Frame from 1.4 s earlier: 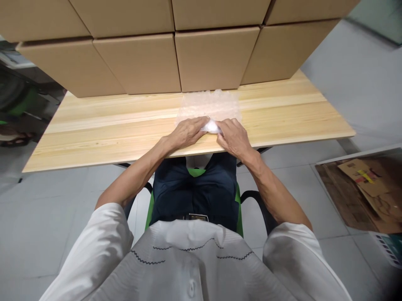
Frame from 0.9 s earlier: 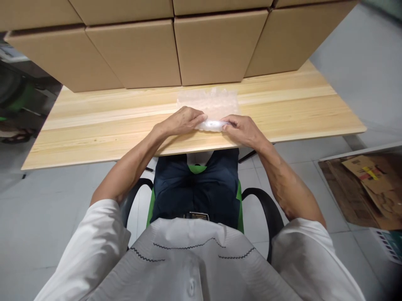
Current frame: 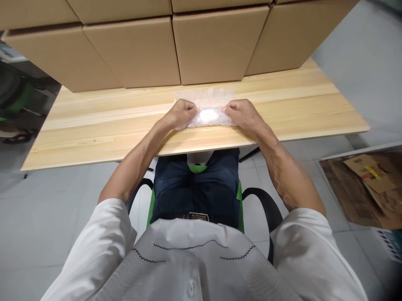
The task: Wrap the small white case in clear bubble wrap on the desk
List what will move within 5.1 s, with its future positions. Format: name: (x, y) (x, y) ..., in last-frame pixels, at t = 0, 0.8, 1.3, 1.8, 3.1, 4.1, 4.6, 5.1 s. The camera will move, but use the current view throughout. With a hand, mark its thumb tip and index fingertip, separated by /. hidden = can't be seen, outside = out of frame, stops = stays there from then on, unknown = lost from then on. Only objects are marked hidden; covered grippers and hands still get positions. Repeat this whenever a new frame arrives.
small white case: (209, 115) (206, 116) (206, 115) (209, 119) (190, 110) hidden hidden hidden
left hand: (196, 113)/(193, 119) (187, 110)/(186, 113) (189, 107)/(189, 98) (210, 125)/(217, 114) (194, 112)/(202, 108) (201, 121)/(209, 114) (205, 133)/(212, 109) (204, 135)/(210, 109)
right hand: (223, 110)/(229, 117) (220, 108)/(224, 113) (218, 108)/(223, 114) (225, 108)/(226, 115) (212, 148)/(210, 145) (208, 123)/(215, 129) (205, 125)/(210, 129) (198, 138)/(195, 130)

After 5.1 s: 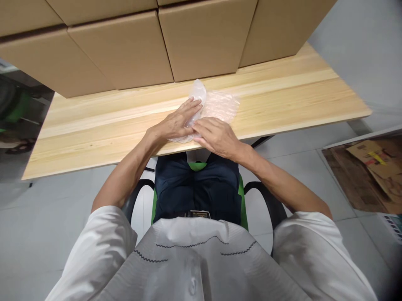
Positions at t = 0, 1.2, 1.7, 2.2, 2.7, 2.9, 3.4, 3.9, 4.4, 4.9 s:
left hand: (199, 133)/(204, 106) (199, 132)/(205, 117) (199, 130)/(204, 122) (200, 131)/(204, 121) (201, 132)/(206, 122) (200, 131)/(206, 120) (200, 131)/(205, 120) (198, 118)/(207, 109) (193, 113)/(197, 101) (194, 114)/(194, 95)
right hand: (194, 136)/(191, 128) (228, 97)/(231, 95) (234, 100)/(234, 101) (206, 106)/(207, 110) (202, 120)/(200, 122) (206, 133)/(199, 117) (217, 131)/(202, 122) (210, 128)/(202, 124) (210, 129)/(203, 125) (206, 127)/(202, 126)

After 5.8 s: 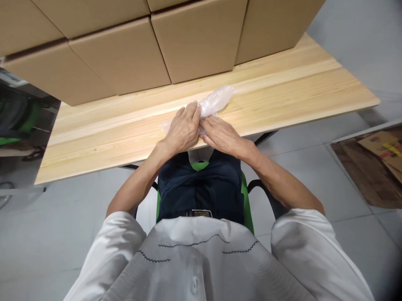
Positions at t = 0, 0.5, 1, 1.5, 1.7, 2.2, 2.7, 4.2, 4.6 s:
clear bubble wrap sheet: (202, 110) (205, 115) (204, 117) (203, 122) (204, 123) (204, 123) (202, 124) (191, 122) (192, 123)
left hand: (197, 127)/(201, 107) (209, 138)/(207, 116) (205, 139)/(208, 128) (197, 136)/(191, 116) (194, 136)/(193, 120) (184, 139)/(193, 124) (177, 146)/(192, 129) (189, 141)/(192, 119) (198, 132)/(191, 105)
right hand: (202, 135)/(198, 129) (215, 138)/(206, 130) (206, 124)/(196, 111) (208, 132)/(199, 115) (212, 131)/(202, 113) (219, 127)/(207, 111) (211, 132)/(207, 112) (195, 104)/(191, 93) (193, 123)/(188, 114)

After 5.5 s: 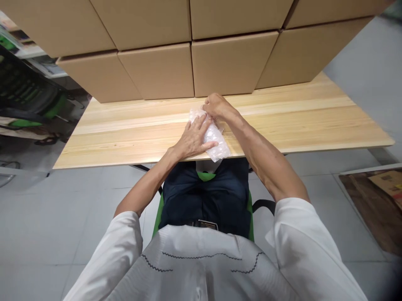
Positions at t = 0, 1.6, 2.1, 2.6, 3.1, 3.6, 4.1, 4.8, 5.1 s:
left hand: (217, 145)/(212, 118) (220, 147)/(217, 126) (218, 146)/(217, 126) (218, 145)/(217, 127) (219, 147)/(216, 126) (219, 146)/(217, 124) (219, 144)/(217, 128) (218, 135)/(214, 120) (216, 130)/(216, 121)

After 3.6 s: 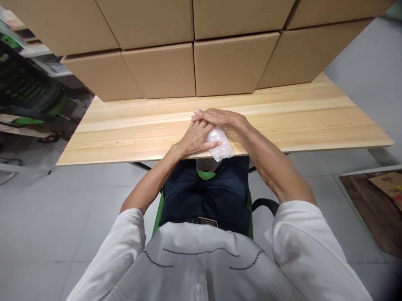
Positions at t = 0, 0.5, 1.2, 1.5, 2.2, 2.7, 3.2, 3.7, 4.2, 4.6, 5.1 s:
clear bubble wrap sheet: (213, 136) (213, 136) (213, 131) (214, 130) (213, 129) (214, 126) (210, 127) stops
left hand: (220, 145)/(218, 124) (220, 143)/(218, 127) (219, 134)/(215, 119) (217, 128)/(217, 120) (214, 130)/(210, 119) (216, 134)/(210, 118) (212, 136)/(207, 123) (210, 134)/(207, 120) (205, 134)/(203, 116) (202, 134)/(200, 116) (188, 130)/(184, 114)
right hand: (189, 110)/(192, 126) (191, 101)/(195, 115) (212, 147)/(217, 126) (216, 146)/(222, 127) (236, 143)/(239, 127) (214, 138)/(217, 116) (218, 137)/(218, 118) (223, 139)/(221, 121) (227, 140)/(224, 126) (227, 140)/(227, 126) (232, 137)/(232, 119)

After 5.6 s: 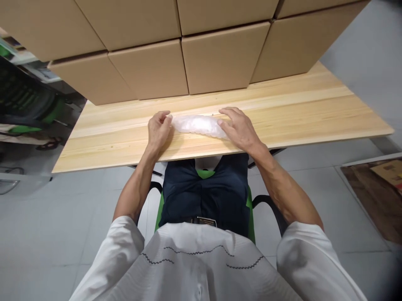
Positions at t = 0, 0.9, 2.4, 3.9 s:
small white case: (200, 124) (201, 123) (202, 124) (184, 123)
clear bubble wrap sheet: (201, 125) (204, 124) (206, 125) (183, 127)
left hand: (171, 114)/(171, 114) (143, 98)/(147, 118) (137, 110)/(144, 120) (143, 105)/(146, 118)
right hand: (217, 120)/(214, 113) (198, 127)/(202, 115) (275, 100)/(245, 118) (191, 143)/(193, 151)

